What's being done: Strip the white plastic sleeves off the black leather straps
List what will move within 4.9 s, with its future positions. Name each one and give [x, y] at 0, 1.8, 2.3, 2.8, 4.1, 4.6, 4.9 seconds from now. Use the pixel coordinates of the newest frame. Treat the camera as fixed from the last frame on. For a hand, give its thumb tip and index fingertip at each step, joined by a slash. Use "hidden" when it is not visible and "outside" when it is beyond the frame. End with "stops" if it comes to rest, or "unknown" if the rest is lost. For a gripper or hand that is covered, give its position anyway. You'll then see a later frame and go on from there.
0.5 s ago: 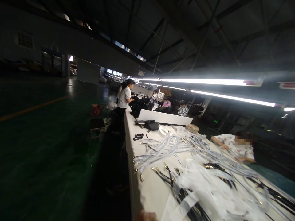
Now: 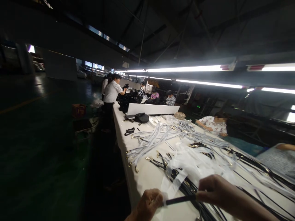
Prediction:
black leather strap with gold clasps: [180, 200] hidden [145, 136] [146, 146] hidden hidden hidden
white plastic sleeve: [163, 198] hidden [144, 133] [147, 144] hidden hidden hidden
white plastic sleeve: hidden hidden hidden hidden [172, 168] [175, 180] [178, 190]

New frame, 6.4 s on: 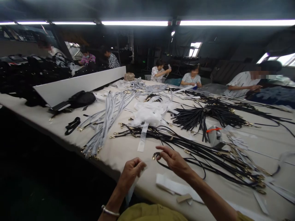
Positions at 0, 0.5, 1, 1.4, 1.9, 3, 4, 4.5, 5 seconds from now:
black leather strap with gold clasps: [165, 165] [160, 153] [152, 159] [152, 170] [157, 173] [161, 166] [163, 165] [165, 167] [169, 178]
white plastic sleeve: [132, 186] [140, 164] [139, 167] [141, 173] [152, 175] [152, 166] [155, 165] [157, 168] [162, 175]
left hand: [145, 162]/[142, 170] [139, 158]/[146, 167] [139, 157]/[146, 169] [144, 164]/[149, 173] [156, 173]/[156, 178] [150, 171]/[150, 171] [154, 165]/[154, 169] [160, 169]/[159, 170] [158, 177]/[159, 177]
right hand: [159, 153]/[155, 151] [165, 151]/[157, 149] [158, 156]/[152, 156] [160, 169]/[153, 163] [156, 174]/[152, 169] [170, 168]/[164, 165] [171, 166]/[172, 169] [172, 168]/[173, 173] [177, 182]/[175, 186]

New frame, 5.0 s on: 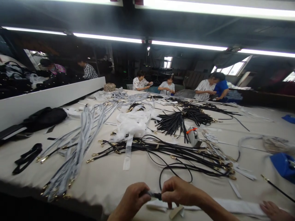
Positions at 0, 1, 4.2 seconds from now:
black leather strap with gold clasps: [158, 196] [161, 206] [61, 150]
white plastic sleeve: [150, 194] [155, 204] [60, 149]
left hand: [146, 198]/[148, 197] [160, 204]/[154, 206] [47, 116]/[37, 109]
right hand: [165, 198]/[164, 204] [171, 208]/[170, 208] [115, 149]/[117, 153]

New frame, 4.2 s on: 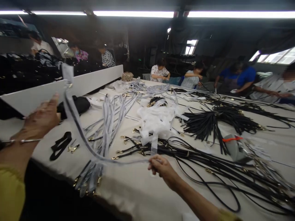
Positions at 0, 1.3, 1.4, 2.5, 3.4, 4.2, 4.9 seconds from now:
black leather strap with gold clasps: [90, 149] [108, 126] [108, 126] [108, 126] [108, 126] [108, 126] hidden
white plastic sleeve: [88, 147] [108, 126] [108, 126] [108, 126] [108, 126] [108, 126] hidden
black leather strap with gold clasps: hidden [224, 201] [229, 204] outside [215, 215] outside outside
white plastic sleeve: hidden [155, 153] [155, 153] [155, 153] [155, 153] hidden [156, 205]
right hand: [150, 160]/[150, 163] [193, 175]/[190, 175] [195, 177]/[193, 178] [235, 161]/[226, 161] [195, 167]/[193, 172] [197, 209]/[182, 188] outside

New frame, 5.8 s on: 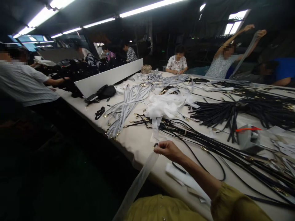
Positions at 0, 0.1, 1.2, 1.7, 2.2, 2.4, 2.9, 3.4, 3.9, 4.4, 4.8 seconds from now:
black leather strap with gold clasps: [180, 168] [149, 151] [138, 143] [123, 150] [135, 156] [140, 160] [151, 160] [150, 160] [151, 162] [147, 159] [174, 169]
white plastic sleeve: [138, 183] [133, 193] [130, 162] [127, 166] [130, 164] [136, 164] [145, 160] [147, 158] [149, 161] [145, 159] [143, 158]
right hand: [155, 151]/[160, 155] [145, 158]/[152, 160] [142, 145]/[138, 143] [132, 152]/[127, 151] [135, 154]/[131, 152] [142, 159]/[139, 151] [157, 162]/[152, 161] [151, 162]/[145, 159] [151, 168]/[146, 161] [147, 158]/[149, 164] [144, 160]/[144, 163]

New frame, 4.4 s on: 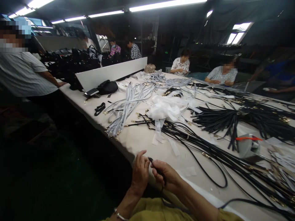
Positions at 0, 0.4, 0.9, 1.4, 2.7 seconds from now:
black leather strap with gold clasps: [152, 161] [181, 174] [177, 170] [169, 174] [165, 145]
white plastic sleeve: [147, 161] [146, 160] [136, 161] [130, 167] [118, 172]
left hand: [146, 159]/[148, 162] [144, 163]/[146, 165] [134, 164]/[137, 167] [126, 169]/[130, 171] [113, 175]/[114, 175]
right hand: [153, 161]/[154, 167] [149, 163]/[148, 166] [148, 166]/[149, 170] [137, 171]/[138, 174] [211, 123]/[213, 125]

